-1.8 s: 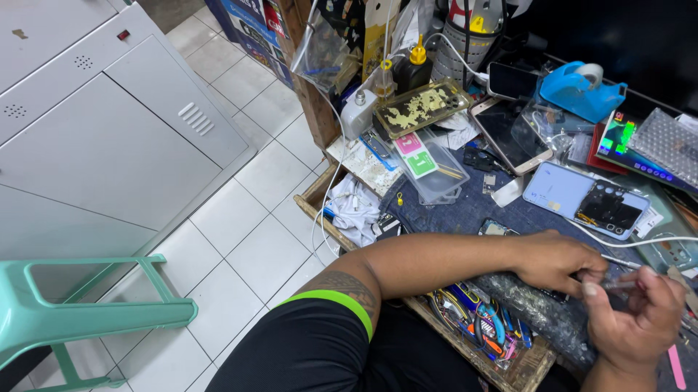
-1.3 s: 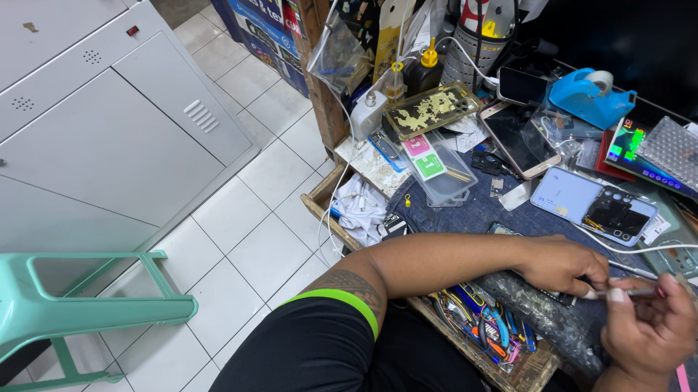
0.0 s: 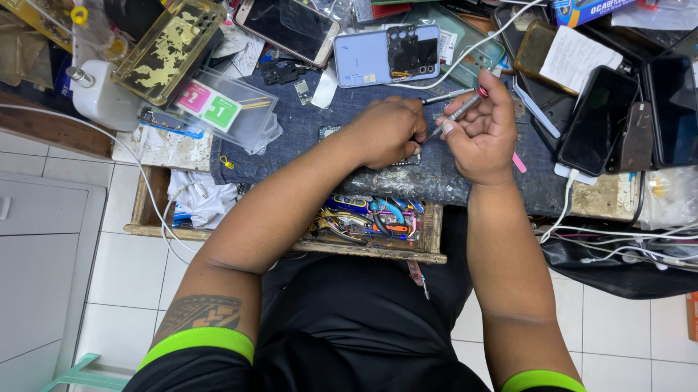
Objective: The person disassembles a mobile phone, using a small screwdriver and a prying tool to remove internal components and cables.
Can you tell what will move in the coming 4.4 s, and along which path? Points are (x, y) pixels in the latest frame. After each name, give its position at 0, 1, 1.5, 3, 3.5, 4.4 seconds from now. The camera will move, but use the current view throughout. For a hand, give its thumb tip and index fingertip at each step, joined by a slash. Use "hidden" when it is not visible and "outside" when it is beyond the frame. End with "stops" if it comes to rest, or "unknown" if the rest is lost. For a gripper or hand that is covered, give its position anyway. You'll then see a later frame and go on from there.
small silver screwdriver with red cap: (456, 113) (456, 135) (455, 141) (448, 139) (453, 137) (464, 131)
opened phone with exposed battery: (365, 147) (372, 147) (376, 148) (347, 145) (335, 144) (365, 140)
left hand: (412, 149)/(417, 141) (425, 134)/(423, 126) (365, 80)/(360, 72) (428, 169)/(433, 151) (411, 162)/(411, 152) (424, 160)/(427, 152)
right hand: (444, 123)/(481, 75) (443, 148)/(478, 112) (433, 150)/(469, 117) (444, 151)/(458, 130) (410, 153)/(433, 114) (447, 145)/(480, 107)

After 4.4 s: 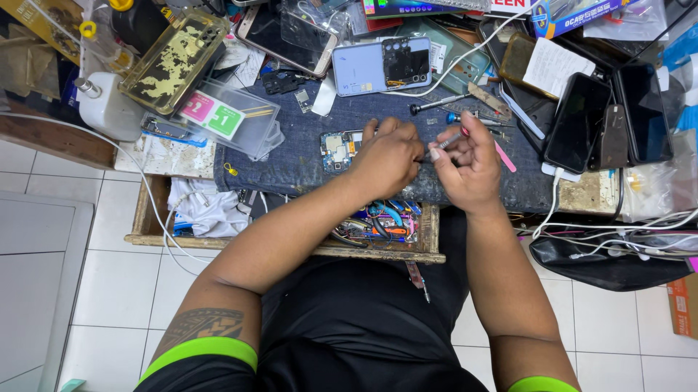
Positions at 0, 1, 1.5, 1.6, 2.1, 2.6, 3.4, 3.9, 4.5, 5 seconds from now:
small silver screwdriver with red cap: (450, 139) (456, 160) (429, 157) (429, 159) (432, 156) (427, 156) hidden hidden hidden (440, 150)
left hand: (412, 169)/(415, 161) (341, 76)/(344, 66) (388, 168)/(407, 155) (387, 169)/(408, 157) (389, 169)/(410, 161) (410, 176)/(414, 163) (417, 178)/(423, 163) (420, 181)/(426, 165) (405, 180)/(412, 166) (408, 179)/(412, 161)
right hand: (434, 153)/(465, 116) (448, 162)/(450, 155) (428, 156)/(435, 149) (429, 155)/(436, 149) (430, 153)/(438, 148) (416, 158)/(424, 155) (426, 155)/(442, 128) (427, 153)/(445, 123) (427, 152)/(448, 121) (426, 146)/(451, 113)

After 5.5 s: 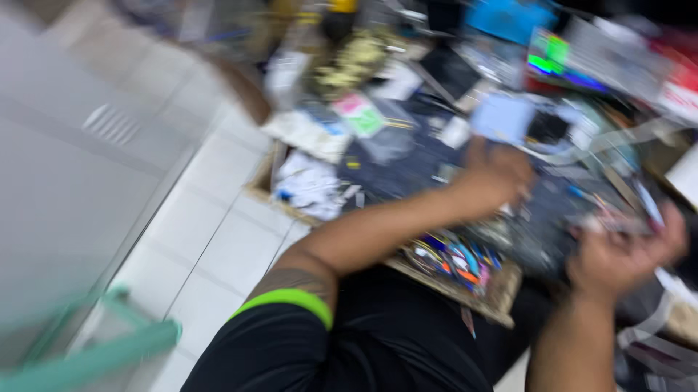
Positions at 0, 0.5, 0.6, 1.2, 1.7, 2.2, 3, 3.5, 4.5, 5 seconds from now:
small silver screwdriver with red cap: (616, 225) (641, 244) (640, 245) hidden hidden (622, 231) stops
opened phone with exposed battery: (516, 213) (539, 219) (539, 219) (539, 218) (542, 216) (539, 217) (545, 219) (538, 219) stops
pink tweezers: (676, 281) (676, 281) (676, 281) (676, 281) (676, 281) (676, 281) (672, 263) (603, 277) (577, 258) (571, 271)
left hand: (512, 198)/(521, 190) (548, 161)/(547, 159) (550, 160)/(551, 158) (535, 243)/(565, 197) (535, 242)/(567, 197) (525, 240)/(567, 201) (530, 243)/(574, 206) (524, 244)/(568, 202) (523, 244)/(572, 200) (523, 245)/(574, 200)
right hand: (583, 230)/(650, 214) (612, 242)/(632, 229) (604, 241)/(621, 228) (571, 233)/(592, 204) (603, 229)/(610, 208) (668, 289)/(676, 288) (666, 269)/(676, 271) (591, 273)/(601, 275) (583, 265)/(593, 269) (568, 273)/(576, 274)

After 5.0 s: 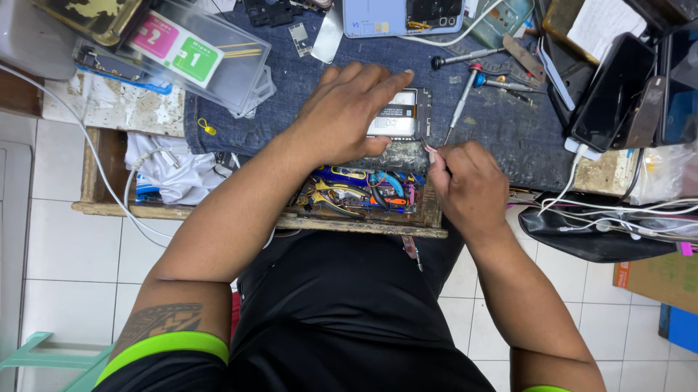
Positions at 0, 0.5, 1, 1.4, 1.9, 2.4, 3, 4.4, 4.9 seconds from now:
pink tweezers: (434, 156) (429, 156) (436, 137) (435, 131) (467, 128) (469, 129) (454, 123) (450, 111) (449, 105)
left hand: (383, 146)/(409, 71) (378, 146)/(407, 70) (380, 147)/(407, 68) (378, 146)/(406, 67) (381, 125)/(413, 94) (390, 132)/(415, 107) (395, 131)/(415, 109) (386, 126)/(414, 100) (387, 127)/(413, 100)
right hand: (433, 158)/(440, 156) (429, 157)/(436, 157) (441, 143)/(446, 139) (446, 132)/(447, 127) (459, 127)/(463, 121) (462, 140)/(469, 120) (459, 134)/(462, 118) (466, 117)/(458, 100) (470, 113)/(458, 99)

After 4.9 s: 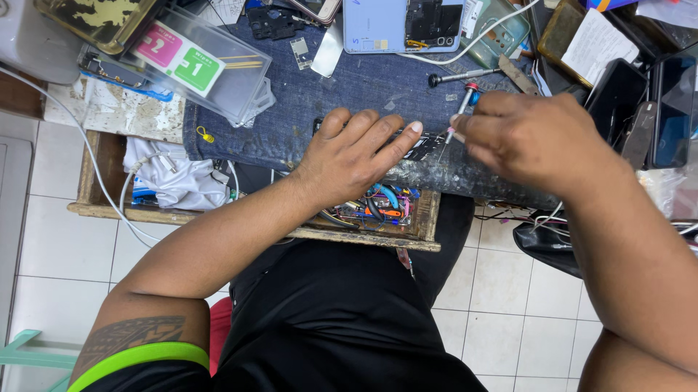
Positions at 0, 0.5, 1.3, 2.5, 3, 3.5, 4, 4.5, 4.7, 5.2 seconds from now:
pink tweezers: (450, 133) (451, 134) hidden hidden hidden hidden hidden hidden hidden (458, 169)
black plastic phone speaker cover: (433, 144) (431, 146) (430, 151) (431, 149) (425, 148) (427, 150) (425, 151) (428, 149) (431, 149) (427, 169)
left hand: (390, 150)/(416, 126) (387, 154)/(415, 129) (398, 155)/(412, 141) (396, 157)/(414, 137) (395, 154)/(411, 135) (399, 154)/(413, 140) (398, 157)/(413, 139) (389, 155)/(414, 132) (389, 154)/(412, 122) (390, 171)/(405, 102)
right hand: (471, 141)/(459, 127) (471, 143)/(463, 130) (460, 163)/(462, 160) (454, 171)/(450, 146) (444, 165)/(450, 139) (440, 165)/(462, 157) (431, 161)/(458, 149) (433, 160)/(459, 145) (429, 156)/(444, 131) (448, 170)/(461, 161)

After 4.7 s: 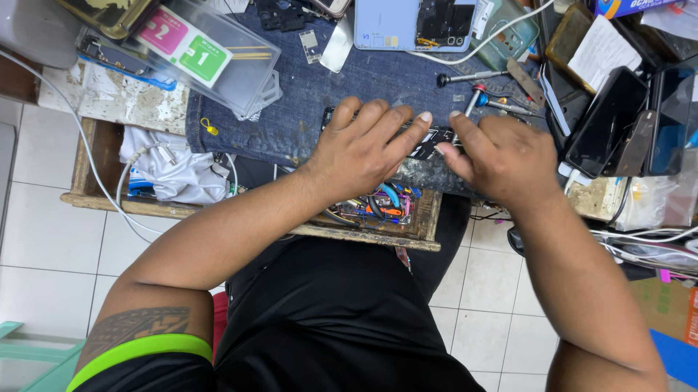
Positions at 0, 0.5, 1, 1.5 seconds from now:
pink tweezers: hidden (468, 163) (487, 33) (482, 16)
black plastic phone speaker cover: (442, 142) (437, 162) (431, 18) (390, 32)
left hand: (400, 146)/(426, 114) (399, 162)/(419, 93) (402, 163)/(413, 98) (403, 162)/(414, 97)
right hand: (440, 148)/(457, 124) (459, 163)/(472, 154) (454, 17)/(467, 11) (457, 26)/(470, 12)

